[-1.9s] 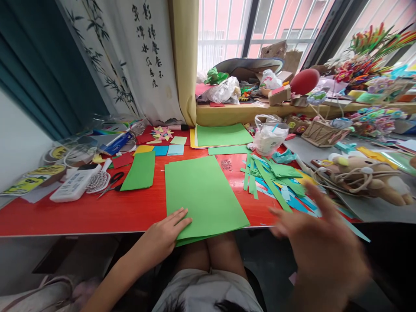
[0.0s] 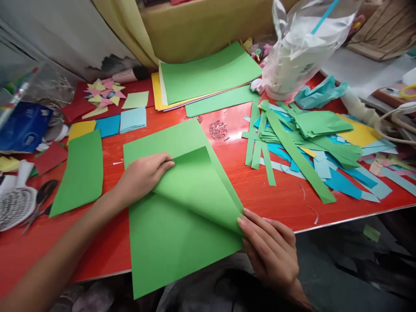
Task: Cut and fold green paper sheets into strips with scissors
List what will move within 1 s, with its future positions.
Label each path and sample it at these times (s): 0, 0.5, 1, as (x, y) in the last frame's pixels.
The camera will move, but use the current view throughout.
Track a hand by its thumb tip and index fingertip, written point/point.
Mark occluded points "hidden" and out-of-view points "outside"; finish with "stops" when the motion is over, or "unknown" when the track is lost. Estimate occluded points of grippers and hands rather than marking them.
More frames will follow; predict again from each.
right hand: (248, 235)/(237, 221) (246, 244)/(238, 233) (245, 242)/(234, 234)

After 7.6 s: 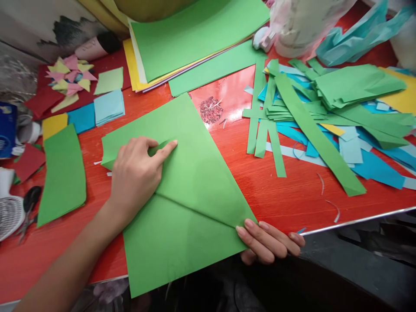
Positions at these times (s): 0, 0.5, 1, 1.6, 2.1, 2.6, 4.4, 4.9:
green paper sheet: (185, 165) (183, 163) (195, 164) (175, 154) (184, 160) (182, 160) stops
black-handled scissors: (29, 211) (29, 211) (29, 211) (29, 211) (29, 211) (29, 211) hidden outside
left hand: (160, 154)/(174, 141) (176, 167)/(181, 151) (209, 194)/(198, 156) (226, 216)/(219, 164) (177, 174)/(177, 139) (130, 138)/(129, 118) unknown

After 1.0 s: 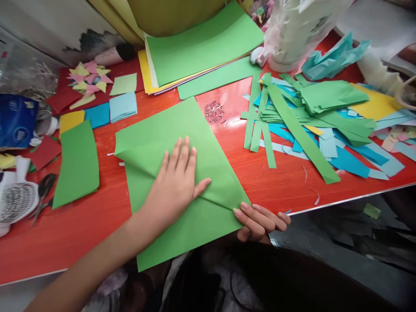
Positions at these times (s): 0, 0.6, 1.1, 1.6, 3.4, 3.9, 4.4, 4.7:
green paper sheet: (198, 158) (181, 148) (188, 155) (186, 155) stops
black-handled scissors: (43, 196) (43, 196) (43, 196) (43, 196) hidden outside hidden hidden
left hand: (211, 181)/(202, 149) (225, 200)/(220, 156) (182, 165)/(184, 135) (142, 133)/(141, 116) unknown
right hand: (250, 224)/(237, 214) (250, 228)/(237, 214) (249, 226)/(236, 215) (245, 211)/(233, 202) (263, 310)/(242, 294) outside/(228, 271) (208, 270)/(198, 253) (214, 247)/(204, 243)

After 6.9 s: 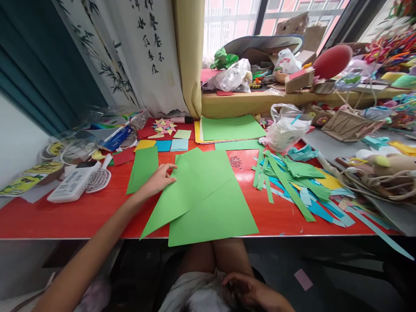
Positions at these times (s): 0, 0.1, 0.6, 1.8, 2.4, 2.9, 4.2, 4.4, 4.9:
green paper sheet: (192, 180) (191, 187) (183, 194) (194, 194) (201, 189) (194, 186) (180, 105) (190, 118) (194, 114)
black-handled scissors: hidden hidden (305, 281) (202, 152) (200, 153) (201, 153) (228, 150) (224, 161) (229, 157)
left hand: (178, 178)/(178, 170) (178, 181)/(182, 170) (190, 170)/(187, 171) (194, 168)/(198, 163) (143, 222)/(156, 209) (108, 246)/(115, 241) (164, 141)/(164, 141) (169, 146)/(168, 145) (169, 145)/(164, 143)
right hand: (241, 311)/(225, 284) outside/(226, 291) (306, 299)/(283, 275) (196, 150)/(195, 146) (194, 152)/(194, 150) (196, 153)/(194, 148) (221, 152)/(218, 152) (216, 163)/(215, 163) (224, 160)/(221, 160)

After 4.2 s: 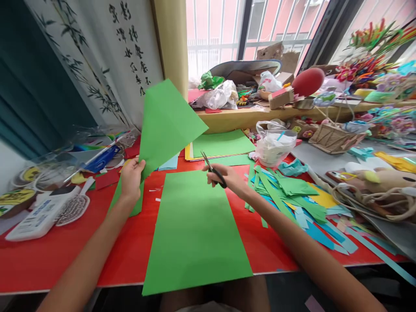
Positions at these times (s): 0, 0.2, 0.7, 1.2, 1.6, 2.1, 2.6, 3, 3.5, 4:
green paper sheet: (168, 124) (178, 135) (182, 131) (194, 122) (195, 116) (196, 119) (196, 118) (195, 115) (195, 118) (199, 116)
black-handled scissors: (214, 171) (211, 183) (216, 179) stops
left hand: (149, 162)/(149, 162) (154, 168)/(153, 166) (153, 167)/(149, 165) (153, 169)/(149, 166) stops
right hand: (207, 174)/(204, 172) (203, 185)/(203, 184) (210, 183)/(209, 181) (214, 179)/(207, 179) (213, 180)/(207, 180) (214, 181)/(207, 181) (213, 182)/(209, 182) stops

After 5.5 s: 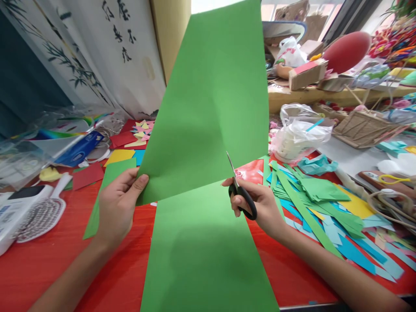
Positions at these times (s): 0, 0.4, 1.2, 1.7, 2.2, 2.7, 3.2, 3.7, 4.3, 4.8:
green paper sheet: (214, 102) (221, 112) (221, 116) (225, 127) (221, 128) (226, 136) (196, 174) (194, 208) (185, 187) (188, 162)
black-handled scissors: (238, 189) (240, 188) (241, 187) (243, 185) (242, 185) (237, 185) (265, 161) (239, 174) (223, 196) (220, 206)
left hand: (147, 177)/(142, 168) (150, 179)/(146, 169) (152, 179)/(151, 170) (157, 181)/(157, 175) (157, 181)/(157, 175) (161, 178)/(161, 173) (155, 189)/(156, 185) (181, 196)/(178, 196) (175, 169)/(173, 174) (163, 161)/(164, 163)
right hand: (229, 198)/(223, 189) (231, 197)/(236, 204) (233, 196)/(235, 201) (235, 193)/(237, 200) (232, 191)/(239, 200) (228, 190)/(228, 194) (271, 155)/(242, 157) (234, 170)/(227, 171) (217, 199)/(209, 200) (214, 214)/(215, 220)

